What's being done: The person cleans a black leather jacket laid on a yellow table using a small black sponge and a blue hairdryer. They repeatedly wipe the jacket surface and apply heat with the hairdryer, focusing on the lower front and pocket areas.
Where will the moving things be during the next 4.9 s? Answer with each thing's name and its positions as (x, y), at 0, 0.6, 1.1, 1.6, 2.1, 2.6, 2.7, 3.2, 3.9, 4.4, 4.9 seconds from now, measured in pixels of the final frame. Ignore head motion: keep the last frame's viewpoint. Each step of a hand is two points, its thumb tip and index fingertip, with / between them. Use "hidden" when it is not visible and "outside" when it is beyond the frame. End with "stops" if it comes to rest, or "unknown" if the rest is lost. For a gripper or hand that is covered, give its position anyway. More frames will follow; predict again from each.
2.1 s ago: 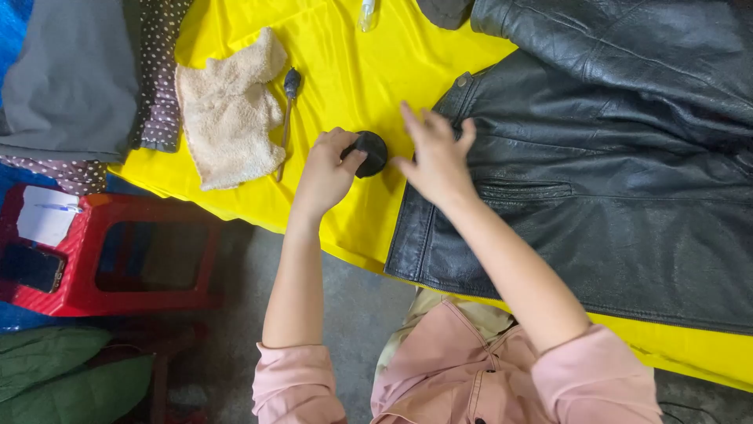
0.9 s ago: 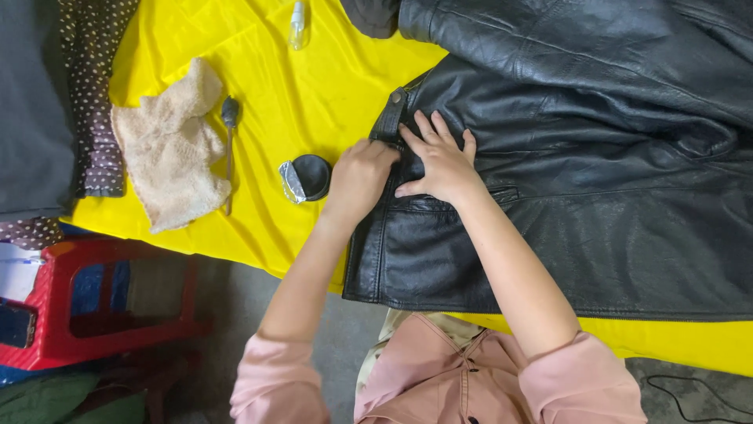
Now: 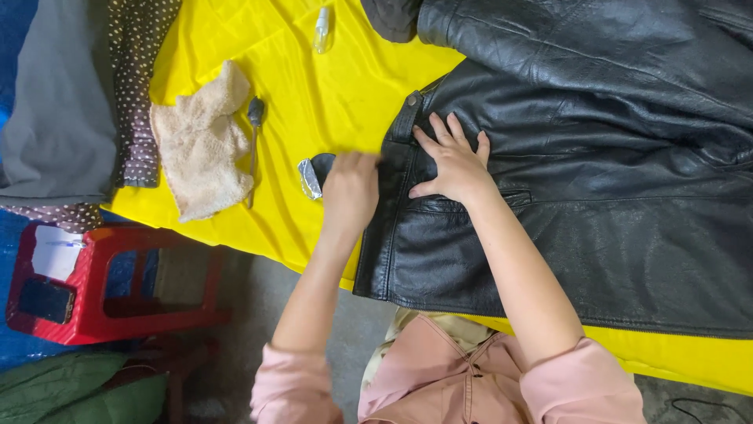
small black sponge: (379, 163) (371, 223) (391, 230) (385, 201) (376, 297) (376, 319) (358, 297) (352, 297) (325, 185) (415, 221) (473, 279)
left hand: (371, 164)/(377, 160) (361, 220)/(368, 216) (381, 227)/(397, 227) (376, 197)/(391, 193) (363, 294)/(381, 289) (360, 320)/(377, 315) (339, 296)/(360, 290) (332, 299)/(351, 289) (314, 187)/(323, 181) (405, 230)/(428, 212) (468, 287)/(477, 273)
right hand: (410, 194)/(415, 131) (409, 193)/(415, 129) (422, 177)/(416, 133) (421, 167)/(413, 126) (422, 166)/(414, 125) (421, 161)/(415, 121) (421, 161)/(415, 121) (419, 160)/(413, 120) (334, 203)/(321, 123) (569, 195)/(560, 183) (648, 259)/(662, 229)

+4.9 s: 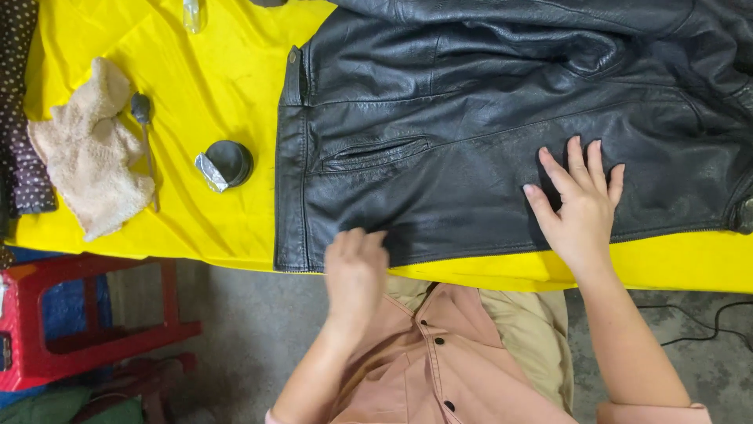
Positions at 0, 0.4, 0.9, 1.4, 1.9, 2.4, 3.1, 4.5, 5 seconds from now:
small black sponge: (379, 239) (476, 260) (513, 262) (512, 243) (502, 228) (404, 244) (377, 246) (285, 188) (217, 168)
left hand: (375, 247)/(382, 232) (469, 265)/(480, 252) (504, 258)/(509, 254) (504, 243)/(513, 237) (495, 230)/(505, 224) (410, 271)/(419, 249) (370, 262)/(383, 244) (294, 189)/(287, 188) (209, 179)/(211, 159)

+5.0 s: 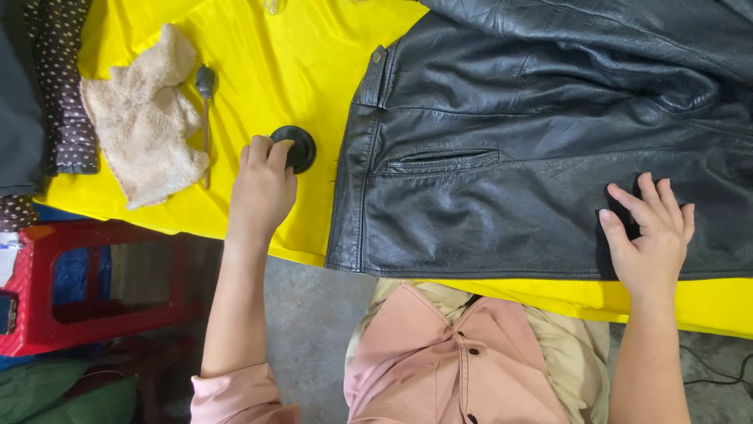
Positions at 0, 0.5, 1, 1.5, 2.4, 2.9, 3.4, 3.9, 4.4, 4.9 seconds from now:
small black sponge: (292, 153) (294, 155) (309, 152) (486, 163) (411, 175) (373, 148) (432, 167) (429, 223) (440, 211) (424, 193)
left hand: (283, 163)/(287, 143) (294, 170)/(290, 159) (304, 161)/(311, 149) (470, 161)/(491, 150) (409, 175)/(418, 177) (385, 149)/(380, 137) (444, 167)/(428, 162) (426, 235)/(425, 216) (431, 222)/(430, 206) (419, 197)/(419, 186)
right hand: (606, 212)/(612, 188) (606, 211)/(613, 189) (587, 175)/(580, 157) (525, 158)/(524, 121) (529, 161)/(525, 120) (544, 145)/(548, 137) (516, 159)/(504, 160) (464, 156)/(464, 153) (463, 184)/(464, 193) (443, 194)/(437, 183)

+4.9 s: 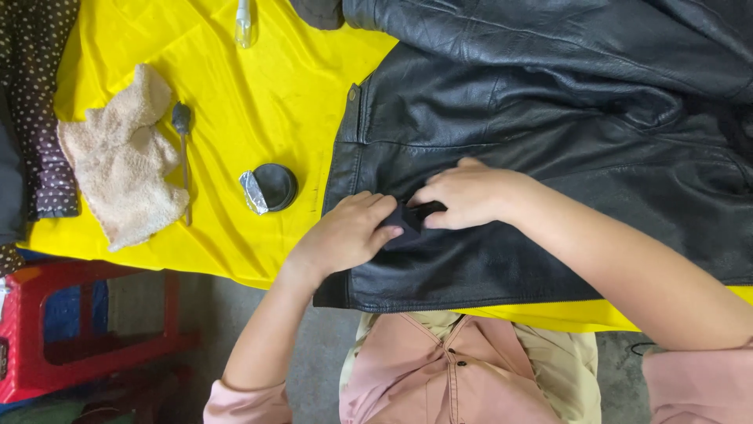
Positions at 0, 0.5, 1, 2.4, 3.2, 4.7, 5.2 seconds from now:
small black sponge: (402, 221) (399, 250) (394, 256) (372, 194) (446, 187) hidden (286, 210)
left hand: (398, 227)/(398, 214) (396, 261)/(394, 241) (386, 264)/(392, 246) (376, 199)/(366, 189) (445, 178)/(452, 182) (394, 197)/(384, 188) (295, 226)/(278, 198)
right hand: (421, 223)/(416, 209) (432, 190)/(418, 191) (414, 200)/(406, 196) (477, 203)/(477, 181) (487, 198)/(495, 164) (464, 188)/(472, 187) (463, 193)/(472, 189)

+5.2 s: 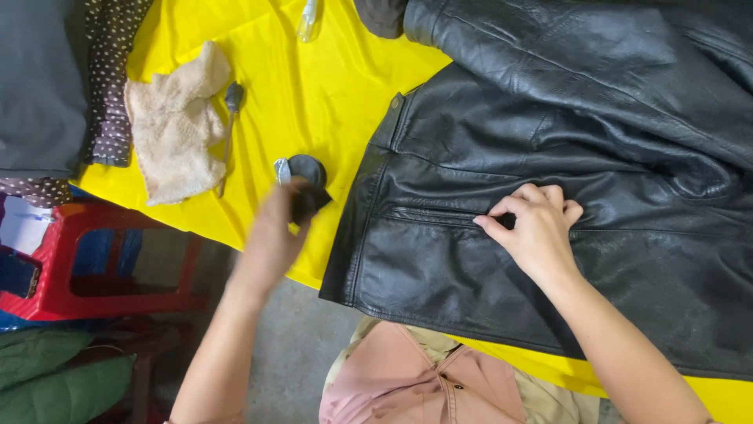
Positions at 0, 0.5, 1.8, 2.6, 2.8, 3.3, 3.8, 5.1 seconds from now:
small black sponge: (308, 201) (295, 181) (498, 219) (376, 218) (461, 225) (445, 249) (448, 237) (338, 267)
black leather jacket: (576, 174) (576, 174) (576, 174) (576, 174) (576, 174) (576, 174) (576, 174) (621, 186)
left hand: (314, 219)/(304, 189) (286, 187)/(290, 182) (488, 218)/(498, 221) (370, 209)/(377, 218) (451, 229)/(462, 215) (442, 257)/(451, 251) (446, 241)/(452, 239) (338, 267)/(343, 254)
right hand: (484, 221)/(495, 219) (305, 226)/(296, 137) (539, 228)/(593, 167) (540, 228)/(595, 168) (541, 229)/(594, 168) (540, 229)/(592, 172) (541, 226)/(585, 174) outside

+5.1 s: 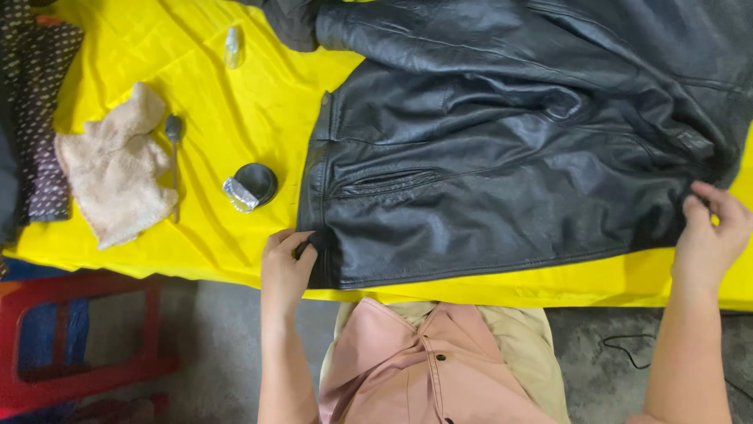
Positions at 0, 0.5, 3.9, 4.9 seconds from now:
small black sponge: (311, 244) (316, 229) (331, 103) (181, 170)
black leather jacket: (524, 132) (532, 135) (533, 78) (496, 87)
left hand: (310, 241)/(312, 233) (312, 231)/(315, 225) (322, 115)/(326, 118) (175, 174)/(182, 158)
right hand: (690, 204)/(696, 184) (704, 180)/outside unknown

